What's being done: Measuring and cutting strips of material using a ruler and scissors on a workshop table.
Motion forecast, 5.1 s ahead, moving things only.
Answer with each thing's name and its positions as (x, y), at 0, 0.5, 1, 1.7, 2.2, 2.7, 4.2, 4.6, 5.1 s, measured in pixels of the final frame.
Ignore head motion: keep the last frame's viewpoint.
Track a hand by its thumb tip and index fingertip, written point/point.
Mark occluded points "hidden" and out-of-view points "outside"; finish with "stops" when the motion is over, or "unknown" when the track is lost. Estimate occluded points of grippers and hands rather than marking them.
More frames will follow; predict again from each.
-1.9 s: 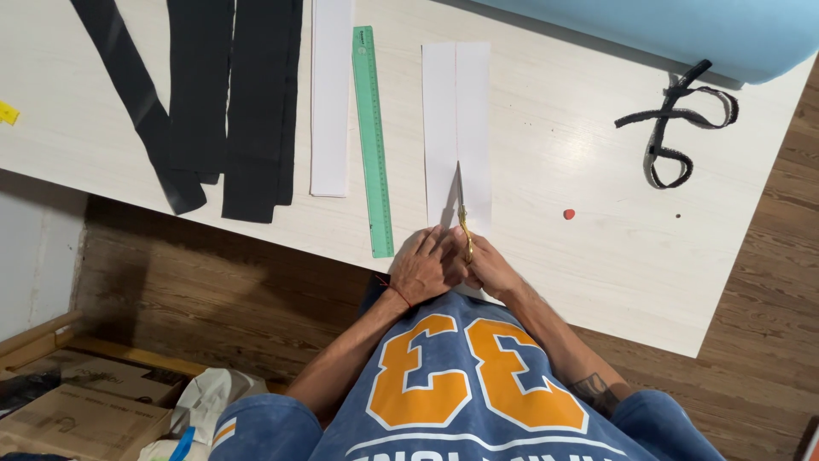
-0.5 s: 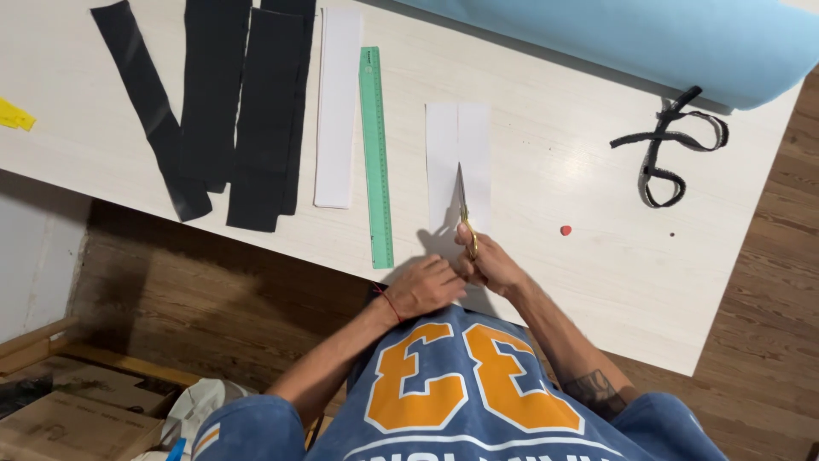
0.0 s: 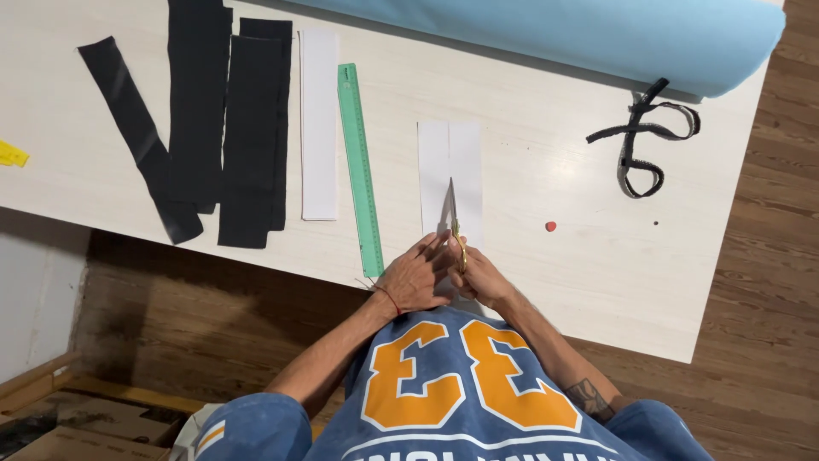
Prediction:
gold-handled scissors: (456, 229) (455, 219) (453, 201) (452, 170) (455, 143) (505, 115) (602, 172) stops
white strip of material: (450, 209) (449, 209) (450, 206) (452, 207) (451, 208) (451, 209) (467, 216) (465, 210) (400, 181)
left hand: (458, 301)/(452, 266) (460, 293)/(455, 261) (463, 292)/(457, 260) (461, 291)/(457, 263) (461, 290)/(466, 256) (463, 293)/(470, 253) (477, 301)/(492, 291) (491, 308)/(480, 293) (436, 184)/(434, 186)
right hand: (448, 235)/(443, 259) (444, 223)/(443, 246) (443, 207)/(442, 230) (442, 174)/(442, 198) (449, 147)/(448, 174) (504, 128)/(494, 149) (477, 169)/(477, 135) (451, 148)/(460, 113) (399, 123)/(402, 103)

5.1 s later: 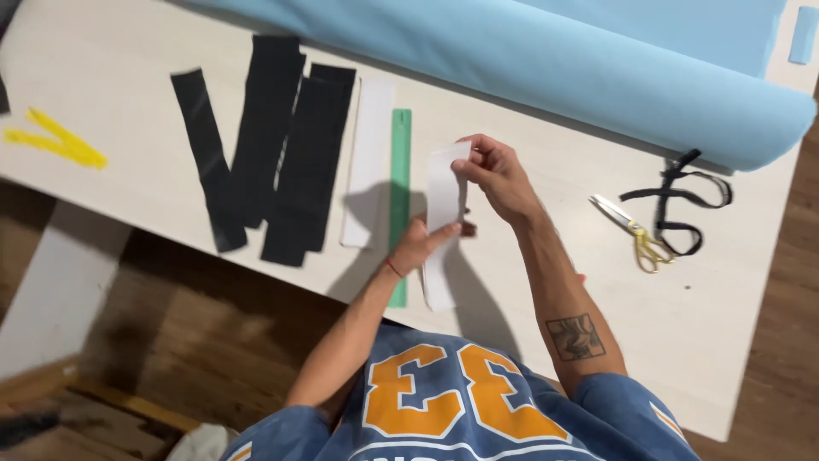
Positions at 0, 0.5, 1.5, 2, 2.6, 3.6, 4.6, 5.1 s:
white strip of material: (444, 218) (370, 181) (371, 159) (375, 161) (375, 160) (368, 162) stops
green ruler: (399, 205) (399, 205) (399, 205) (399, 205) (399, 205) (397, 203) (413, 192) (413, 192)
left hand: (478, 224)/(475, 226) (357, 251)/(364, 241) (369, 242)/(391, 224) (371, 237)/(382, 236) (371, 236)/(379, 231) (343, 224)/(347, 194) (281, 186)/(272, 164) (270, 175)/(260, 160)
right hand: (449, 165)/(454, 148) (394, 102)/(403, 98) (361, 103)/(370, 72) (366, 105)/(375, 77) (371, 106)/(379, 82) (397, 173)/(403, 148) (427, 169)/(436, 153) (451, 201)/(452, 195)

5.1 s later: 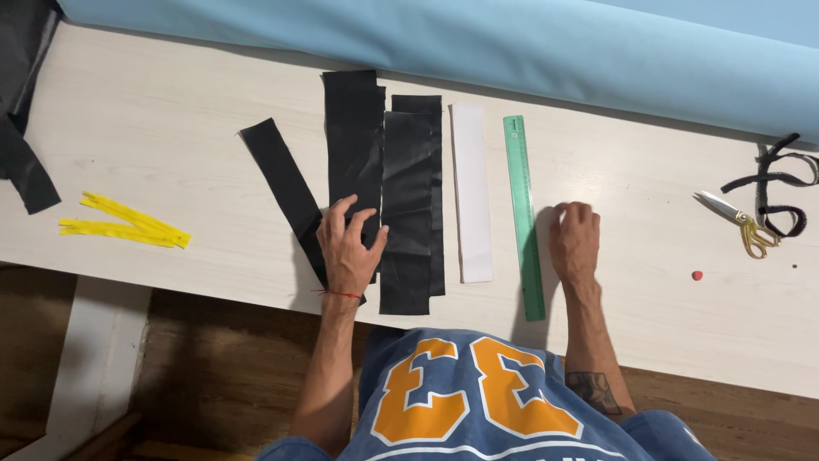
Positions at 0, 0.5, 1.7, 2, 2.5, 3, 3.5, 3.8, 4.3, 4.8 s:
left hand: (386, 226)/(373, 213) (377, 229)/(365, 210) (360, 233)/(332, 202) (359, 234)/(332, 203) (343, 229)/(306, 200) (342, 229)/(306, 201) (341, 228)/(304, 201) (336, 224)/(297, 197) (336, 229)/(303, 203) (335, 227)/(298, 199)
right hand: (557, 217)/(559, 211) (561, 210)/(575, 192) (558, 205)/(564, 194) (555, 203)/(565, 189) (546, 210)/(553, 199) (547, 204)/(561, 183) (548, 211)/(558, 195) (551, 209)/(555, 198) (546, 204)/(563, 180) (542, 208)/(548, 189)

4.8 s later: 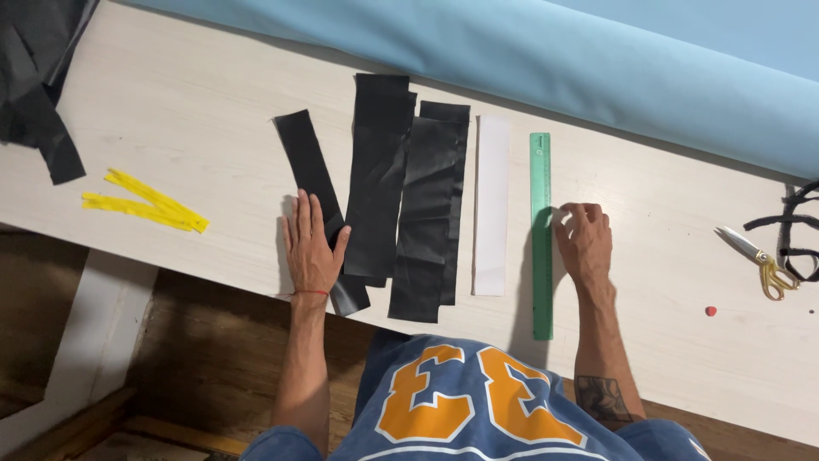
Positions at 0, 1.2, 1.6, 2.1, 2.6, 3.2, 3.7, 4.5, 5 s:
narrow black fabric strip: (321, 213) (323, 211) (323, 211) (303, 199) stops
wide black fabric strip: (425, 219) (425, 219) (425, 219) (425, 219) (428, 209) (504, 265) (618, 268) stops
left hand: (350, 226)/(315, 195) (352, 229)/(324, 200) (343, 226)/(315, 198) (403, 248)/(398, 228) (427, 309)/(425, 304) (511, 361)/(512, 355) (619, 370)/(613, 369) (395, 264)/(363, 242) (307, 241)/(305, 233)
right hand: (558, 226)/(566, 208) (563, 221)/(577, 202) (559, 221)/(561, 211) (562, 213)/(568, 196) (538, 236)/(543, 224) (534, 204)/(526, 184) (627, 235)/(660, 204) (622, 283)/(628, 255) (545, 264)/(558, 249)

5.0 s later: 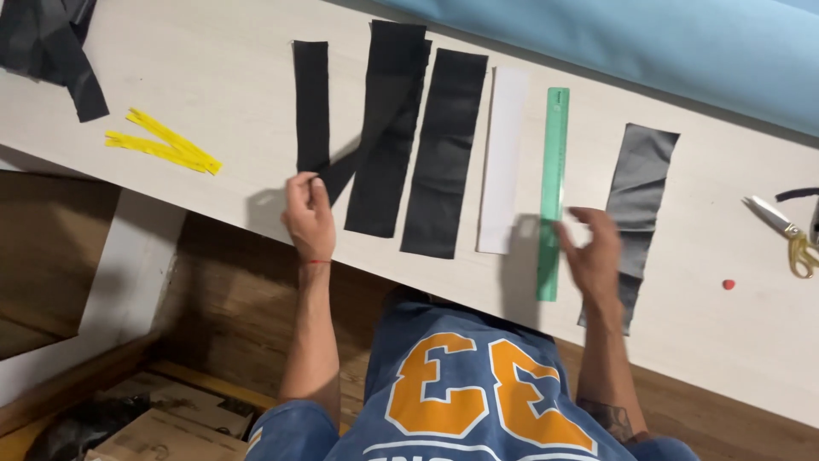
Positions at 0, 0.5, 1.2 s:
wide black fabric strip: (381, 122) (270, 84) (378, 151)
left hand: (315, 183)/(314, 174) (225, 167)/(230, 156) (407, 249)/(412, 245)
right hand: (555, 224)/(569, 209) (385, 232)/(373, 216) (385, 286)/(393, 259)

